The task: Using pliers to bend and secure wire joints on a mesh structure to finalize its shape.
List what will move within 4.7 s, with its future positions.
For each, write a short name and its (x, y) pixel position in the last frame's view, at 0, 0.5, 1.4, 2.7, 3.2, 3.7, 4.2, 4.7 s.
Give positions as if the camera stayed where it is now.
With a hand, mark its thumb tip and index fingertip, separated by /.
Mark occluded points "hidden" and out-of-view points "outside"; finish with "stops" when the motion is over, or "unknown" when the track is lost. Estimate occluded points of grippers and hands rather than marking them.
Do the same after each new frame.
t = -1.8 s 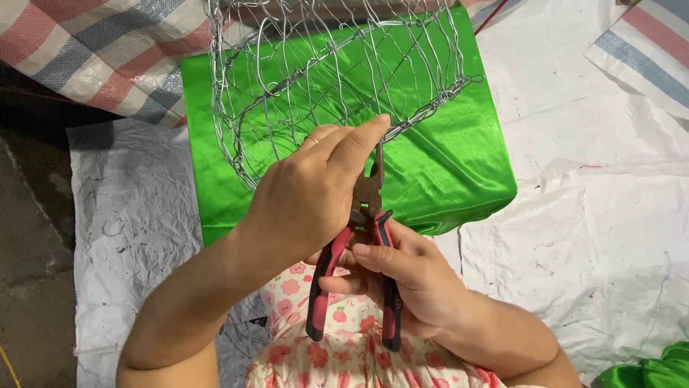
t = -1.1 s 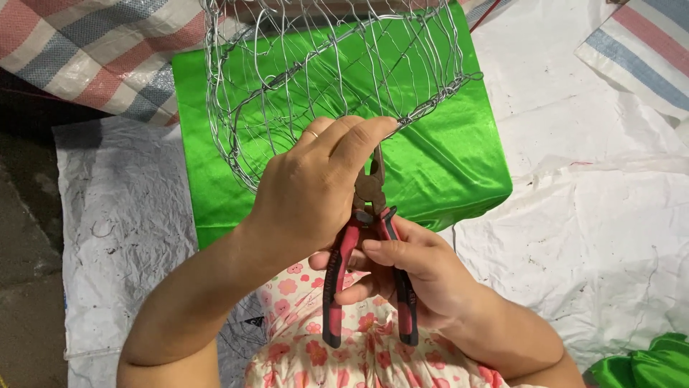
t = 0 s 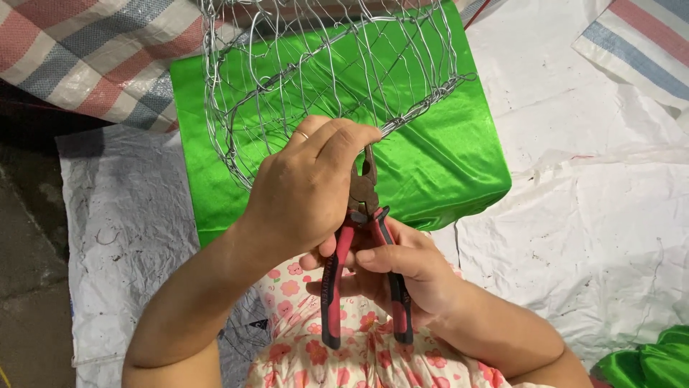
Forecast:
silver wire mesh basket: (326, 70) (327, 70) (323, 69) (325, 67) (301, 64) (281, 54) (275, 46) (283, 44)
red and black pliers: (365, 235) (359, 237) (363, 237) (378, 242) (448, 184) (418, 171) (412, 174) (399, 176)
left hand: (352, 165)/(374, 130) (352, 166)/(376, 132) (346, 158)/(373, 133) (336, 144)/(357, 111) (310, 133)/(316, 104) (291, 145)/(295, 118) (293, 160)/(301, 139) (306, 163)/(309, 148)
right hand: (367, 259)/(337, 230) (352, 240)/(329, 239) (372, 250)/(333, 234) (386, 249)/(351, 226) (436, 186)/(437, 166) (411, 183)/(413, 153) (410, 168)/(416, 140) (374, 120)/(377, 97)

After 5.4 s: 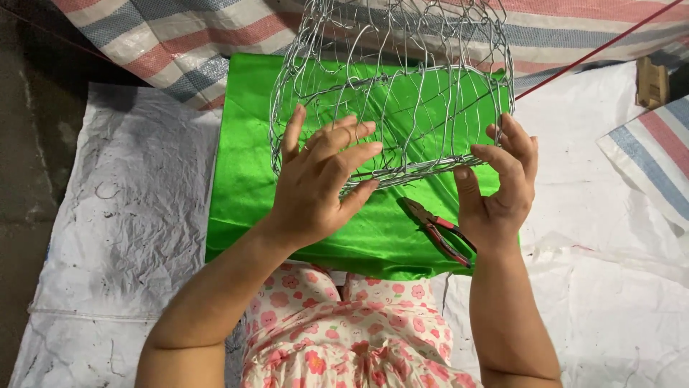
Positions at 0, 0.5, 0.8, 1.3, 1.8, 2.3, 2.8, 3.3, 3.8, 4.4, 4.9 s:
silver wire mesh basket: (393, 86) (398, 89) (401, 94) (398, 93) (400, 91) (401, 91) (405, 91) (408, 89) (413, 89) (414, 85) (411, 79)
left hand: (375, 175)/(374, 148) (364, 182)/(346, 157) (339, 200)/(306, 200) (345, 192)/(331, 193) (330, 195)/(330, 199) (339, 190)/(332, 189) (338, 184)/(334, 189) (340, 188)/(333, 190) (337, 192)/(316, 184) (318, 190)/(304, 179) (406, 165)/(410, 151)
right hand: (456, 163)/(471, 150) (464, 160)/(480, 150) (466, 156)/(482, 145) (466, 155)/(481, 148) (468, 155)/(480, 151) (470, 154)/(484, 151) (480, 147)/(492, 151) (484, 148)/(494, 153) (492, 146)/(501, 148) (489, 151)/(499, 151) (477, 163)/(492, 150)

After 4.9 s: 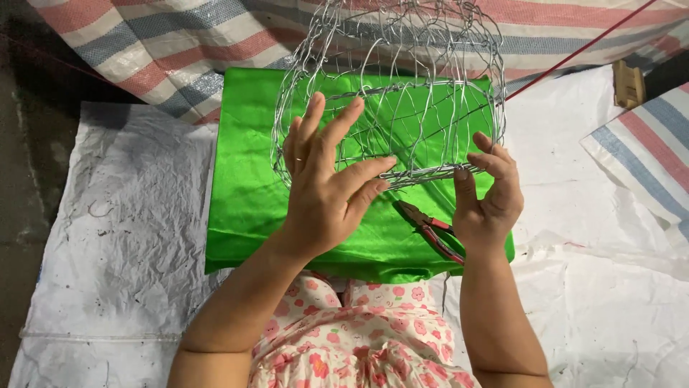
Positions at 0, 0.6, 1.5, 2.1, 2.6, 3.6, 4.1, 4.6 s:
silver wire mesh basket: (392, 95) (383, 93) (375, 99) (363, 103) (358, 103) (351, 110) stops
left hand: (391, 177)/(394, 164) (374, 178)/(349, 156) (355, 174)/(315, 158) (326, 173)/(284, 164) (305, 166)/(265, 157) (303, 168)/(264, 159) stops
right hand: (459, 171)/(472, 159) (424, 184)/(451, 151) (458, 186)/(475, 177) (443, 177)/(456, 156) (429, 175)/(434, 168) (429, 187)/(458, 156) (389, 217)/(390, 210) (405, 177)/(413, 156)

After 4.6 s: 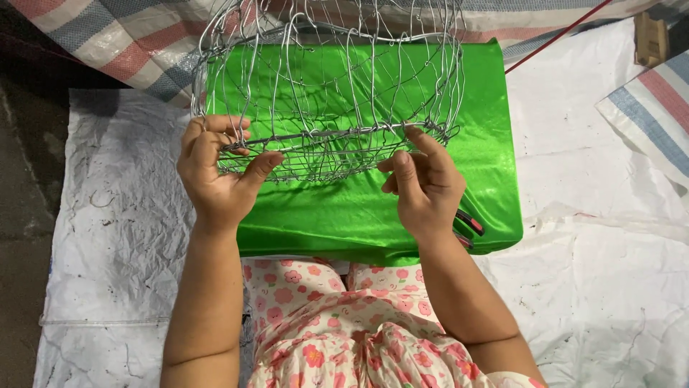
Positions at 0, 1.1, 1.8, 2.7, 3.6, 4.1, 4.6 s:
silver wire mesh basket: (332, 80) (322, 81) (308, 78) (315, 91) stops
red and black pliers: (438, 214) (430, 209) (428, 249) (361, 251) (362, 251) (361, 257) (351, 255)
left hand: (282, 148)/(245, 141) (346, 166)/(329, 160) (331, 183)/(314, 177) (333, 194)/(320, 186) stops
right hand: (401, 154)/(409, 130) (430, 215)/(441, 196) (425, 258)/(423, 254) (371, 268)/(341, 236) (368, 266)/(342, 236) (370, 273)/(341, 250) (351, 269)/(333, 252)

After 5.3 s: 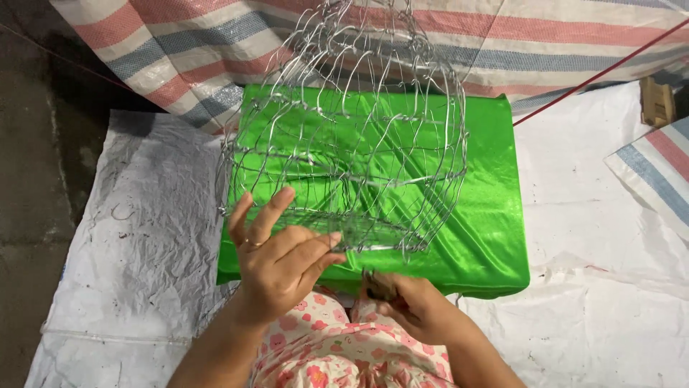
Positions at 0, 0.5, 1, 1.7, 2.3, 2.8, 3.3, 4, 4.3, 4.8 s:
silver wire mesh basket: (347, 138) (318, 174) (308, 175) (394, 152) (381, 195) (371, 184) (371, 184) (378, 183) stops
red and black pliers: (375, 291) (458, 258) (445, 247) (476, 217) (506, 259) (396, 324) (373, 292) (365, 293) stops
left hand: (344, 246)/(335, 240) (253, 345)/(253, 315) (237, 289)/(219, 252) (353, 265)/(324, 239) (335, 296)/(323, 264) (335, 207)/(319, 188) (355, 258)/(356, 211) (360, 253)/(349, 232) (370, 242)/(347, 236) (364, 234)/(342, 232)
right hand: (377, 310)/(368, 294) (456, 264)/(447, 230) (439, 248)/(429, 223) (466, 209)/(468, 201) (497, 256)/(509, 228) (401, 348)/(373, 305) (385, 299)/(352, 268) (380, 298)/(350, 268) (384, 298)/(356, 276) (384, 305)/(349, 273)

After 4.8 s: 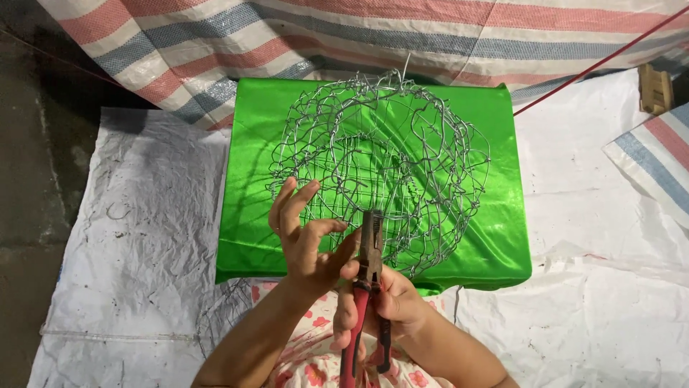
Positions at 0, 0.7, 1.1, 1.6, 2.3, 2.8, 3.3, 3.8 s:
red and black pliers: (367, 289) (366, 281) (361, 287) (360, 290) (395, 321) (398, 319) (395, 290) (389, 291)
left hand: (364, 230)/(342, 229) (367, 241)/(344, 235) (363, 241)/(343, 238) (353, 270)/(343, 235) (390, 307)/(388, 298) (382, 287)/(403, 283) (350, 277)/(357, 251) (363, 270)/(367, 248)
right hand: (386, 300)/(349, 269) (382, 282)/(348, 262) (378, 293)/(341, 266) (378, 293)/(337, 269) (385, 343)/(366, 306) (409, 343)/(386, 316) (400, 302)/(378, 297) (404, 305)/(366, 307)

